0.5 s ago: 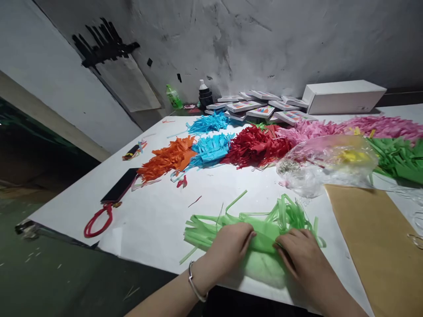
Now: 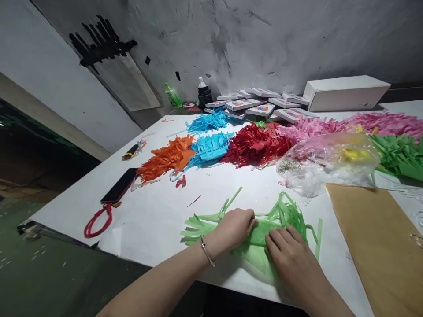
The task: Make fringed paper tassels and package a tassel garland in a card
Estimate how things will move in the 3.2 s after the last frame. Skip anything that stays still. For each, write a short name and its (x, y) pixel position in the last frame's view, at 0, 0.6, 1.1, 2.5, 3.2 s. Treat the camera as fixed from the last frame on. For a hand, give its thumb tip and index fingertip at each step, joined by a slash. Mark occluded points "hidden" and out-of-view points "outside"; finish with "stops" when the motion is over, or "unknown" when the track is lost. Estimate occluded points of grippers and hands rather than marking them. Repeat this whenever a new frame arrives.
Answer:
light green fringed tissue paper tassel: (260, 232) (265, 242) (263, 242) (263, 251) (263, 252)
left hand: (254, 221)/(250, 225) (254, 248)/(254, 253) (247, 232)/(243, 240) (247, 248)/(241, 250) (252, 245)/(252, 255)
right hand: (276, 244)/(264, 241) (289, 256)/(276, 256) (283, 238)/(281, 247) (283, 247)/(277, 250) (282, 253)/(275, 263)

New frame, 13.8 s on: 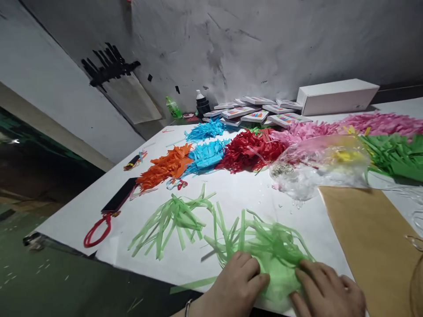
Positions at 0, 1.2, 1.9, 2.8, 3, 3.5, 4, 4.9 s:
light green fringed tissue paper tassel: (276, 267) (272, 259) (263, 252) (260, 258) (263, 258) (257, 254) (266, 255) (266, 266)
left hand: (259, 283)/(267, 283) (252, 280)/(267, 283) (245, 239)/(242, 251) (250, 262)/(255, 269) (244, 257)/(247, 266) (244, 244)/(244, 249) (254, 267)/(264, 266) (252, 270)/(257, 273)
right hand: (300, 284)/(297, 272) (308, 255)/(315, 234) (276, 244)/(282, 259) (279, 263)/(267, 268) (285, 267)/(278, 269) (273, 256)/(267, 250) (284, 268)/(269, 259) (289, 275)/(279, 279)

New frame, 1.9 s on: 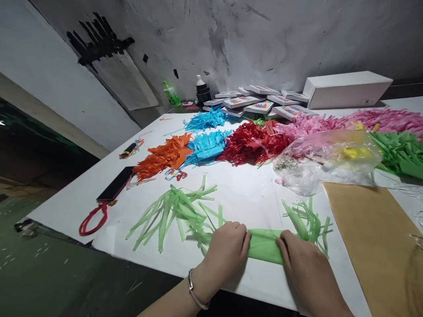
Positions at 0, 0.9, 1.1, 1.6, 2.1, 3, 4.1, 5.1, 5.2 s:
light green fringed tissue paper tassel: (264, 246) (263, 252) (266, 252) (259, 247) (270, 250) (269, 260) (269, 256) (273, 262) (272, 261)
left hand: (246, 232)/(243, 243) (253, 255)/(257, 262) (246, 251)/(249, 259) (246, 237)/(246, 242) (257, 262)/(268, 260) (254, 263)/(259, 266) (252, 248)/(248, 257) (255, 260)/(253, 268) (253, 257)/(253, 266)
right hand: (279, 239)/(284, 253) (283, 258)/(270, 262) (289, 262)/(280, 263) (277, 251)/(270, 244) (287, 263)/(273, 253) (293, 270)/(282, 273) (291, 246)/(290, 256) (302, 266)/(291, 272) (300, 263)/(292, 270)

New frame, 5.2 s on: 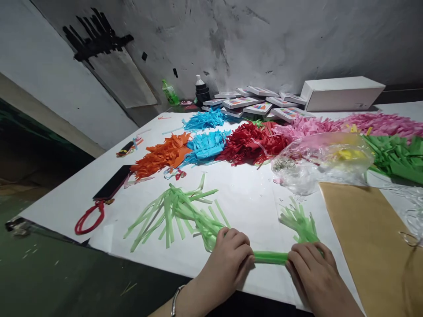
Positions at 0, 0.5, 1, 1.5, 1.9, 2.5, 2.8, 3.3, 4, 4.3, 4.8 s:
light green fringed tissue paper tassel: (270, 258) (267, 256) (261, 255) (261, 256) (269, 262) (272, 261) (271, 260) (280, 287) (296, 309) outside outside
left hand: (252, 254)/(252, 263) (248, 247)/(249, 254) (248, 245)/(251, 251) (256, 249)/(259, 258) (256, 258)/(253, 263) (251, 255)/(258, 258) (262, 255)/(264, 262) (287, 293)/(287, 298) outside (298, 309)/outside outside
right hand: (297, 260)/(290, 267) (288, 246)/(290, 259) (283, 255)/(273, 266) (272, 255)/(265, 265) (298, 268)/(283, 271) (293, 256)/(287, 264) (285, 263)/(275, 265) (299, 294)/(282, 287) outside/(298, 306) outside outside

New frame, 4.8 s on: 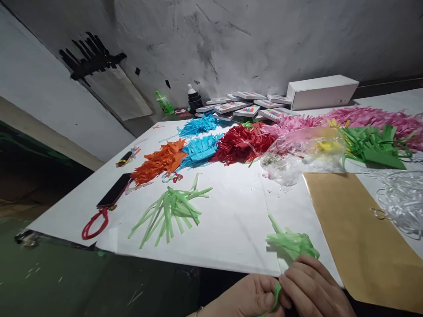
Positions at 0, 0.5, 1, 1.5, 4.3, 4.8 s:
light green fringed tissue paper tassel: (278, 287) (276, 288) (278, 289) (281, 285) (292, 253) (291, 259)
left hand: (275, 299)/(280, 314) (270, 308)/(260, 298) (270, 314)/(265, 295) (280, 295)/(276, 293) (292, 238)/(290, 241) (286, 240)/(284, 245)
right hand: (290, 297)/(279, 287) (304, 303)/(281, 285) (307, 307)/(281, 287) (301, 303)/(282, 283) (296, 248)/(285, 243) unknown

